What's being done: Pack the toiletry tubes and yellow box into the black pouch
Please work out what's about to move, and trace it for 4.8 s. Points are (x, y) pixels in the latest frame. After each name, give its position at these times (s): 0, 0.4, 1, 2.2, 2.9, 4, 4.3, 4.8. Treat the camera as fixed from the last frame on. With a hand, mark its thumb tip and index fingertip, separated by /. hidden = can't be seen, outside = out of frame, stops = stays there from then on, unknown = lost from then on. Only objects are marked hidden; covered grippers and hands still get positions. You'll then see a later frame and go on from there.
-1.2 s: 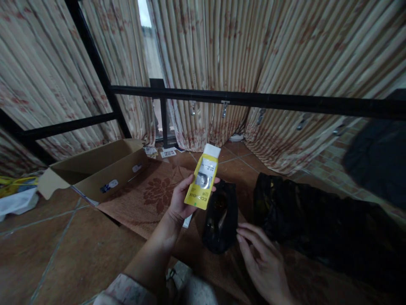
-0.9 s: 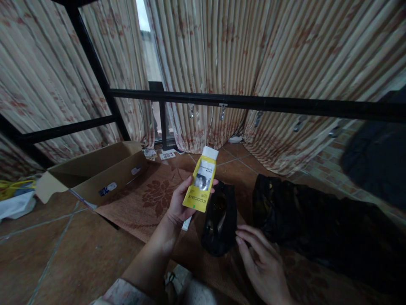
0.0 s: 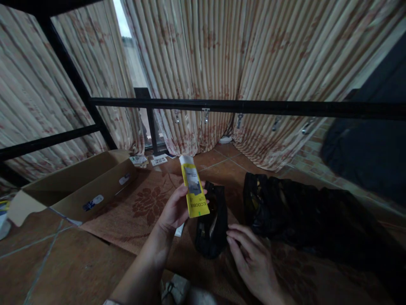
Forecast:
yellow tube with white cap: (193, 187) (216, 197) (205, 200) (208, 206) (211, 214) stops
white and green toothpaste tube: (181, 226) (181, 226) (181, 226) (181, 226) (181, 226) (186, 205) stops
left hand: (189, 188)/(198, 181) (218, 216)/(218, 188) (210, 207)/(214, 201) (204, 210)/(209, 213) (189, 192)/(188, 186) (183, 217)/(183, 211) (185, 218)/(185, 214) (187, 217)/(186, 214)
right hand: (234, 241)/(225, 235) (239, 236)/(231, 231) (240, 236)/(231, 230) (238, 236)/(230, 232) (236, 238)/(230, 235) (234, 240)/(228, 237) stops

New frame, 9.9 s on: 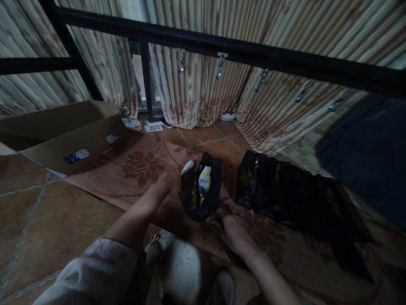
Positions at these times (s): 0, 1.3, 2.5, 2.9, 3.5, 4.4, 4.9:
white and green toothpaste tube: hidden (184, 171) (185, 172) (184, 172) (183, 172) (176, 178) (179, 161)

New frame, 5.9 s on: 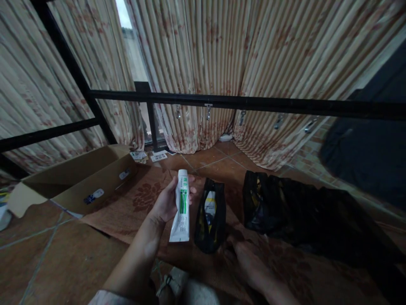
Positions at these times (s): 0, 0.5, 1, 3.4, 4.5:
left hand: (178, 178)/(194, 178) (178, 179)/(191, 185) (184, 183)/(183, 185) (176, 210)/(173, 207) (193, 208)/(186, 194)

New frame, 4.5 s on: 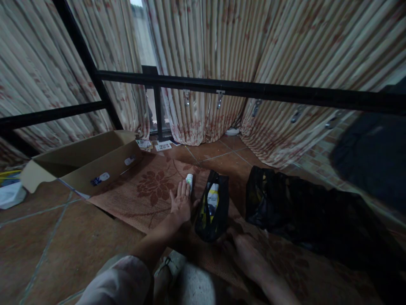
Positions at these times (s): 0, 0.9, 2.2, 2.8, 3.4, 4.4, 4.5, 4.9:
white and green toothpaste tube: (188, 184) (188, 184) (188, 184) (188, 184) (188, 184) (187, 195) (188, 194) (182, 203)
left hand: (195, 198)/(190, 184) (197, 203)/(192, 187) (191, 215)/(189, 201) (187, 218)/(188, 201) (190, 235)/(185, 218) (187, 212)/(183, 209) (183, 212)/(182, 207) (177, 215)/(179, 214)
right hand: (229, 240)/(226, 238) (230, 241)/(227, 238) (228, 245)/(226, 240) (231, 253)/(229, 248) stops

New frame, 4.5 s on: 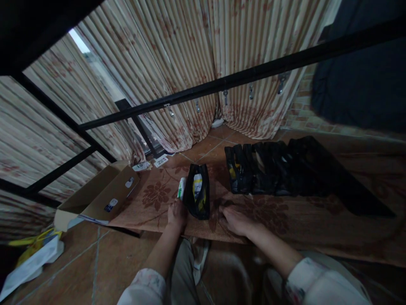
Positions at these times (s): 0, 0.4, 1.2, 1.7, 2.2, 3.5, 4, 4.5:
white and green toothpaste tube: (181, 192) (176, 200) (210, 248) (224, 260) (220, 255) (219, 250) (220, 249) (215, 253)
left hand: (180, 207)/(180, 204) (174, 210)/(176, 209) (214, 282)/(216, 255) (222, 279)/(229, 270) (213, 263)/(228, 261) (218, 279)/(229, 259) (224, 275)/(228, 259) (224, 276)/(225, 252)
right hand: (221, 220)/(220, 218) (222, 221)/(221, 218) (218, 219)/(213, 213) (223, 222)/(220, 228) (223, 218)/(218, 222) (220, 221)/(217, 215) (217, 238)/(214, 216) (219, 252)/(216, 235)

